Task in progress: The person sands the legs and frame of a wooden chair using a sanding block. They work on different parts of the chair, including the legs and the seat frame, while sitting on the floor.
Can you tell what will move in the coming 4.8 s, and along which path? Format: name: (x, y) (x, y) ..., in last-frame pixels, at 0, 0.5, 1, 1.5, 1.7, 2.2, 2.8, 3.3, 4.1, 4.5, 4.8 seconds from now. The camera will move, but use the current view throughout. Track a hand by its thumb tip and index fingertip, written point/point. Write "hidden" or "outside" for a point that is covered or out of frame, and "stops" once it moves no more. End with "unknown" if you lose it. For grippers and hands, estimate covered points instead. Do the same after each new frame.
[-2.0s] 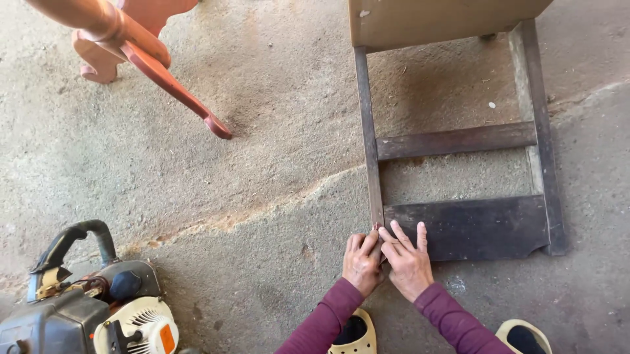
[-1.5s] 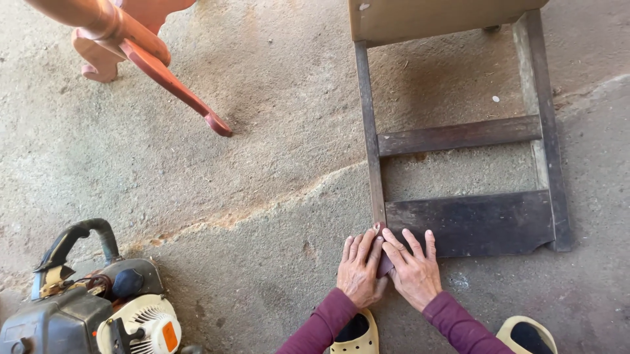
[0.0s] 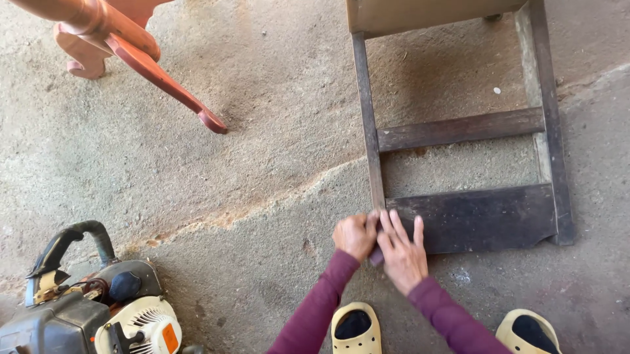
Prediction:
maroon piece of sandpaper: (377, 246) (381, 261) (379, 257) (374, 230) (371, 202) (369, 207) (369, 200) (372, 209) (365, 151) (370, 204) (369, 159)
left hand: (376, 212)/(368, 228) (380, 228)/(371, 244) (380, 223)/(369, 240) (375, 194)/(367, 211) (373, 169)/(362, 186) (369, 167)/(359, 188) (372, 166)/(362, 184) (373, 175)/(363, 194) (366, 118)/(359, 134) (372, 171)/(362, 186) (369, 125)/(361, 142)
right hand: (391, 247)/(383, 235) (391, 264)/(387, 254) (387, 268)/(385, 239) (383, 238)/(378, 212) (383, 211)/(377, 190) (381, 213)/(374, 188) (380, 207)/(375, 185) (383, 218)/(376, 193) (383, 158)/(373, 141) (381, 211)/(375, 191) (383, 170)/(375, 146)

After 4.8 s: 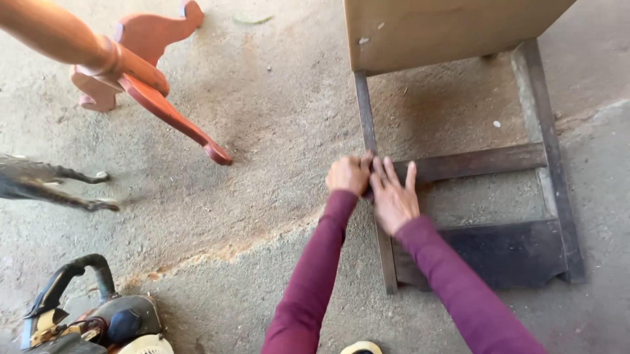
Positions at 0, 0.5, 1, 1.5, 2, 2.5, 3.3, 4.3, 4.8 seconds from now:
maroon piece of sandpaper: (370, 187) (374, 181) (372, 181) (370, 191) (371, 218) (372, 236) (380, 256) (386, 296) (386, 294)
left hand: (371, 154)/(363, 171) (378, 153)/(367, 167) (375, 152)/(365, 165) (368, 158)/(362, 176) (373, 182)/(363, 201) (375, 201)/(363, 217) (382, 224)/(371, 238) (388, 260)/(375, 274) (387, 257)/(374, 272)
right hand: (384, 198)/(377, 174) (385, 193)/(381, 172) (381, 193)/(378, 170) (385, 197)/(376, 176) (386, 224)/(379, 203) (385, 240)/(379, 219) (393, 262)/(387, 241) (397, 300)/(390, 270) (399, 304)/(392, 270)

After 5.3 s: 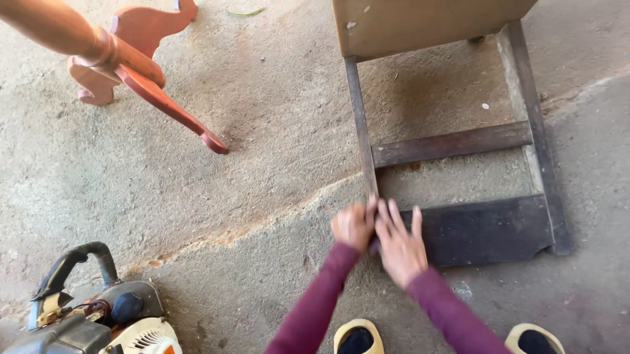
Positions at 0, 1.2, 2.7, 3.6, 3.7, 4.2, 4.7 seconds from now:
maroon piece of sandpaper: (375, 236) (361, 185) (374, 247) (374, 242) (374, 245) (371, 253) (372, 251)
left hand: (375, 200)/(365, 217) (352, 166)/(349, 173) (382, 245)/(372, 245) (382, 235)/(370, 235) (380, 244)/(373, 245) (378, 249)/(370, 247) (378, 249)/(372, 247)
right hand: (387, 242)/(379, 213) (374, 198)/(369, 183) (388, 255)/(390, 272) (388, 245)/(392, 266) (386, 252)/(393, 273) stops

